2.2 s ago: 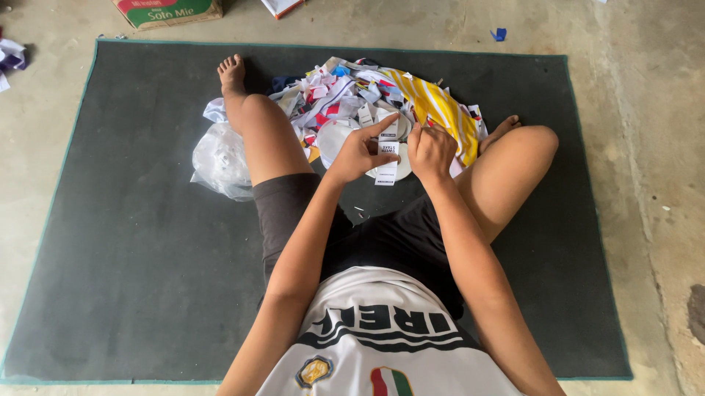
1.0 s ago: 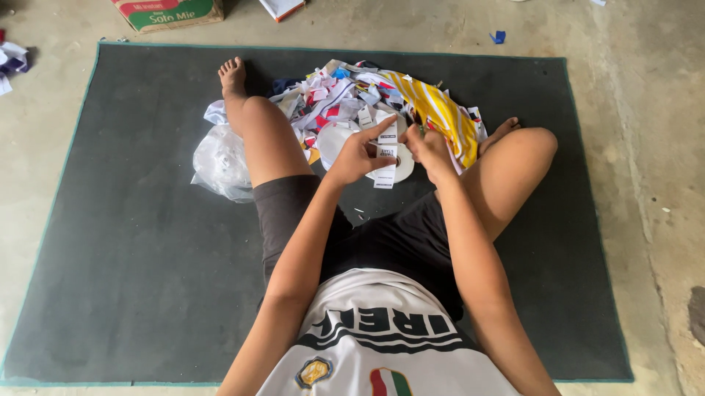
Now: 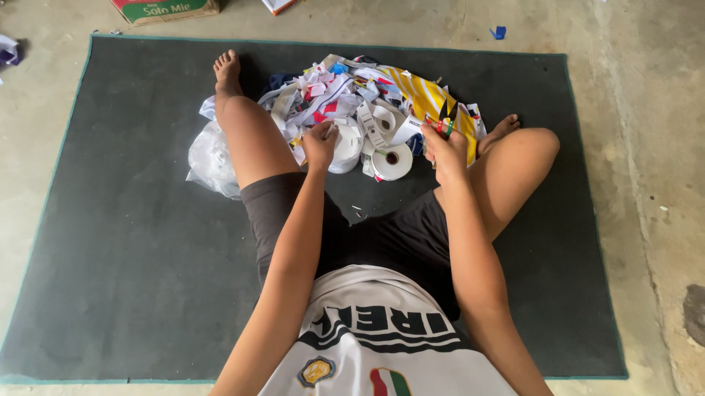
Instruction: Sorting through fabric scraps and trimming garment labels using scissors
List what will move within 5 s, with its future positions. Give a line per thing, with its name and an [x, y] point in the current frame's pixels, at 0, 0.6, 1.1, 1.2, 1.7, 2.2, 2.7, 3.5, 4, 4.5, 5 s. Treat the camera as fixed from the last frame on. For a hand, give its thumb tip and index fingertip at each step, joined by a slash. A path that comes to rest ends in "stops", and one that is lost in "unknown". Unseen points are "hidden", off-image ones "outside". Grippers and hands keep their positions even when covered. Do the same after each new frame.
red and green thread snips: [445, 122] [445, 122] [433, 124] [428, 126] [407, 150] [407, 144] stops
long white printed label strip: [409, 129] [408, 130] [403, 131] [401, 132] [379, 141] [376, 140] [387, 147] stops
left hand: [336, 127]/[332, 121] [324, 126]/[318, 120] [399, 154]/[391, 108] [404, 154]/[401, 107] [383, 129]/[383, 106] [376, 139]/[372, 104] [388, 161]/[393, 124] [391, 151]/[397, 126] [390, 152]/[395, 123] stops
right hand: [420, 122]/[425, 127] [423, 123]/[425, 127] [413, 128]/[418, 133] [408, 132]/[411, 137] [387, 160]/[392, 161] [416, 120]/[399, 146] [421, 124]/[412, 150] [420, 123]/[415, 149] [421, 123]/[419, 146] stops

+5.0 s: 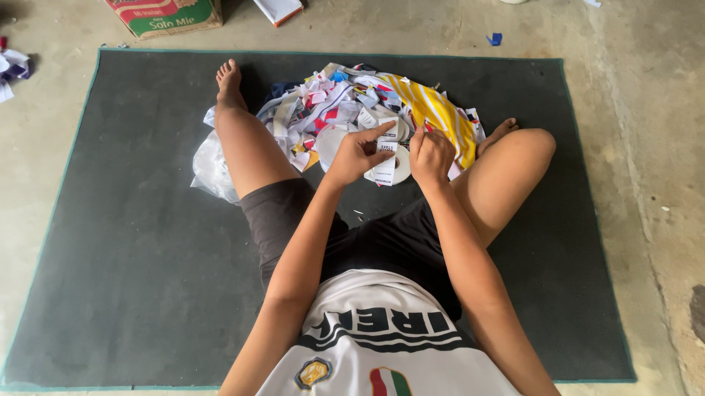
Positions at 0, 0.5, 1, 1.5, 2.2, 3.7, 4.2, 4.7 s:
red and green thread snips: [405, 143] [406, 143] [406, 143] [405, 143] [422, 127] [431, 129] stops
long white printed label strip: [387, 148] [387, 148] [388, 147] [387, 146] [386, 128] [410, 127] stops
small white garment label: hidden hidden hidden hidden [383, 165] [327, 146] [326, 143] [345, 175]
left hand: [391, 155]/[394, 124] [391, 155]/[395, 124] [391, 155]/[396, 125] [392, 155]/[395, 123] [389, 154]/[393, 118] [334, 146]/[331, 135] [331, 138]/[329, 128] [346, 181]/[333, 167]
right hand: [421, 125]/[419, 148] [421, 126]/[419, 148] [423, 125]/[419, 148] [421, 126]/[419, 149] [438, 115]/[409, 137] [417, 130]/[422, 137] [418, 131]/[422, 139] [419, 134]/[424, 143]

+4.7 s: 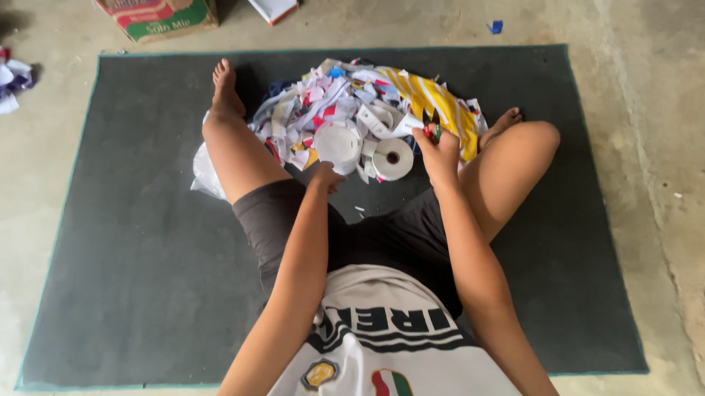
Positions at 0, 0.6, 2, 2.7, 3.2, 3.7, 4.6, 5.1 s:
red and green thread snips: [432, 126] [417, 156] [404, 192] [444, 143] [440, 90] [420, 97] [434, 67] [414, 88]
long white printed label strip: [407, 126] [393, 148] [379, 180] [416, 128] [409, 82] [400, 85] [378, 75] [387, 88]
small white garment label: [346, 173] [365, 203] [372, 221] [339, 132] hidden hidden hidden hidden
left hand: [347, 179]/[334, 165] [349, 209]/[346, 207] [372, 226]/[372, 225] [358, 152]/[350, 142] [405, 68]/[413, 67] [393, 73]/[398, 58] [384, 83]/[379, 46] [392, 88]/[394, 58]
right hand: [417, 130]/[423, 139] [400, 156]/[407, 164] [385, 188]/[390, 201] [423, 135]/[425, 145] [416, 90]/[420, 90] [398, 104]/[404, 106] [417, 73]/[426, 76] [417, 90]/[423, 87]

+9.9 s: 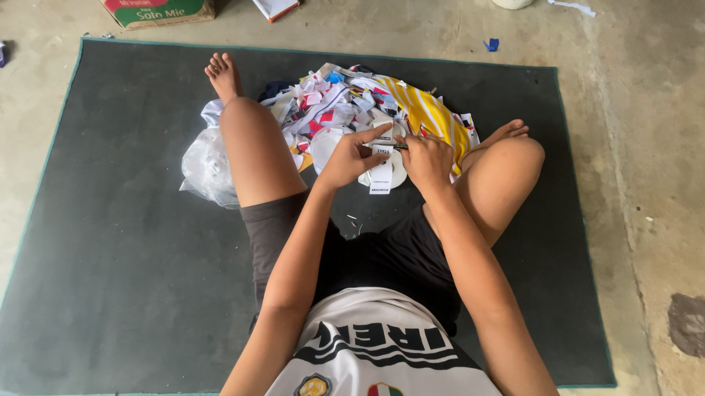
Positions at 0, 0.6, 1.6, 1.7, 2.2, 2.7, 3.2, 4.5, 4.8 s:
red and green thread snips: [400, 146] [437, 136] [448, 138] [453, 138] [448, 138] [432, 134] [416, 162] [420, 148] [410, 157]
long white printed label strip: [381, 154] [379, 132] [407, 147] [411, 146] [407, 146] [398, 147] [381, 160] [382, 170] [382, 173]
small white garment label: hidden [377, 175] [316, 152] [313, 147] hidden hidden hidden hidden hidden
left hand: [386, 157]/[392, 125] [382, 156]/[387, 120] [326, 157]/[324, 154] [325, 150]/[323, 148] [347, 186]/[334, 176] [399, 173]/[397, 127] [375, 139]/[379, 124] [387, 166]/[391, 136] [389, 168]/[394, 136]
right hand: [400, 141]/[409, 147] [412, 132]/[406, 140] [422, 135]/[418, 145] [426, 132]/[421, 142] [421, 133]/[418, 143] [407, 134]/[404, 143] [393, 172]/[392, 181] [419, 149]/[425, 144] [410, 143]/[415, 143]

